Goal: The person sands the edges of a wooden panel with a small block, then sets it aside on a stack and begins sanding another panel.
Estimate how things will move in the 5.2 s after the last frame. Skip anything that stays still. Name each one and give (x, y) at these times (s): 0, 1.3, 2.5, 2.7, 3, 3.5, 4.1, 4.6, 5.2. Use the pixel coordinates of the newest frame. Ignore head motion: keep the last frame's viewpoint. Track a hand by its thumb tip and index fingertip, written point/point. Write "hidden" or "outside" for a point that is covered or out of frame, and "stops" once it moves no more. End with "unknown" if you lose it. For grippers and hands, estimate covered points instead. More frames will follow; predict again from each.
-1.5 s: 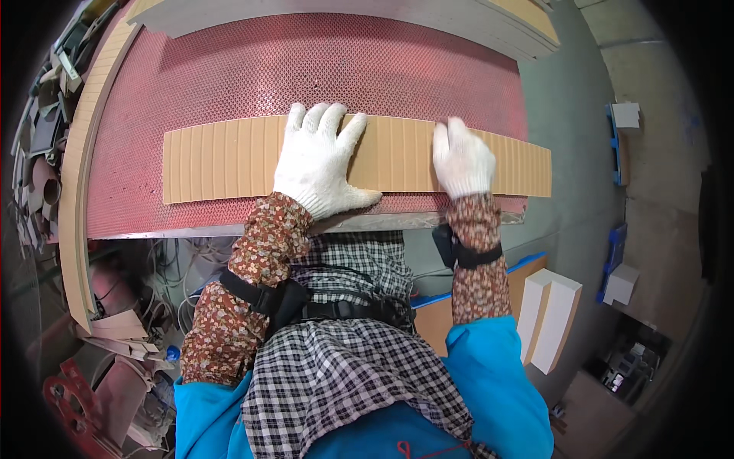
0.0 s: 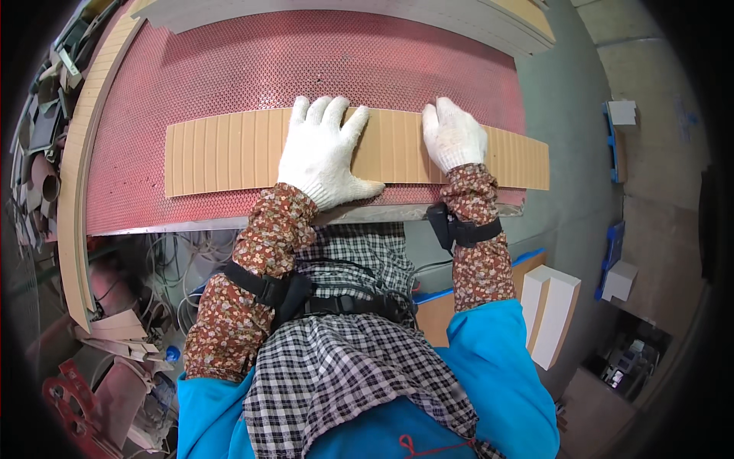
small reddish-brown sanding block: (436, 103) (435, 191) (422, 166) (422, 146) (426, 102) (424, 187) (411, 154) (412, 132) (410, 165)
right hand: (428, 106)/(438, 110) (429, 193)/(433, 199) (420, 166)/(426, 167) (419, 147)/(426, 150) (417, 105)/(428, 108) (416, 191)/(424, 200) (407, 156)/(415, 160) (410, 134)/(418, 138) (407, 101)/(418, 110)

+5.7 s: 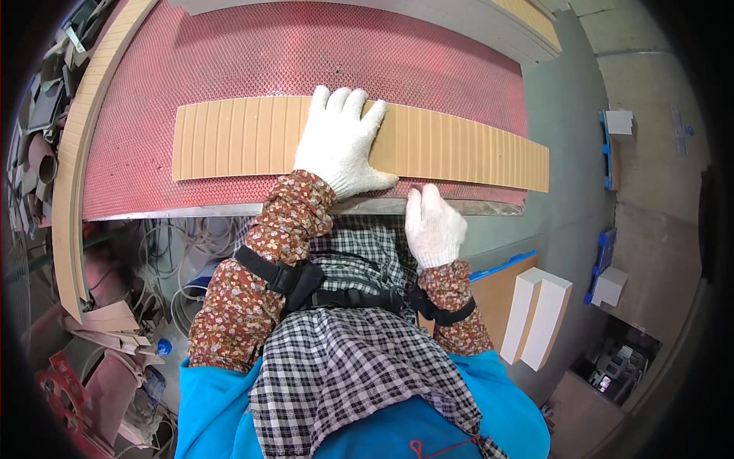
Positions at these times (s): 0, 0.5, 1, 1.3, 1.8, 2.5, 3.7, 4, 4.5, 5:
small reddish-brown sanding block: (417, 189) (413, 179) (413, 168) (413, 162) (411, 169) (408, 180) (404, 160) (402, 172) (399, 191) (395, 176)
left hand: (388, 170)/(380, 104) (393, 170)/(381, 104) (391, 170)/(381, 103) (394, 168)/(380, 104) (392, 168)/(381, 104) (390, 168)/(380, 103) (388, 165)/(378, 105) (387, 167)/(381, 105) (386, 168)/(379, 105) (374, 167)/(362, 101)
right hand: (415, 189)/(422, 196) (408, 181)/(417, 187) (412, 98)/(421, 108) (413, 160)/(418, 163) (414, 99)/(423, 110) (405, 184)/(413, 193) (401, 159)/(408, 164) (405, 97)/(415, 105) (399, 190)/(408, 196) (390, 181)/(399, 187)

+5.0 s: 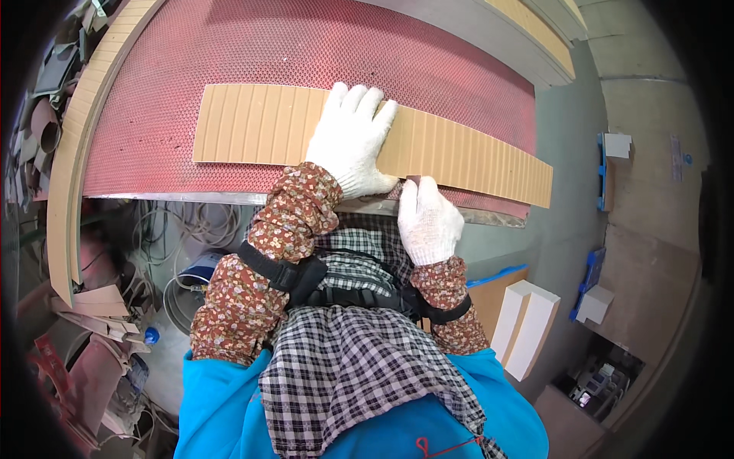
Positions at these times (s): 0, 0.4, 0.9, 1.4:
small reddish-brown sanding block: (413, 180) (422, 119) (415, 168) hidden
right hand: (408, 185)/(416, 192) (420, 121)/(425, 130) (414, 165)/(419, 168) (421, 100)/(430, 111)

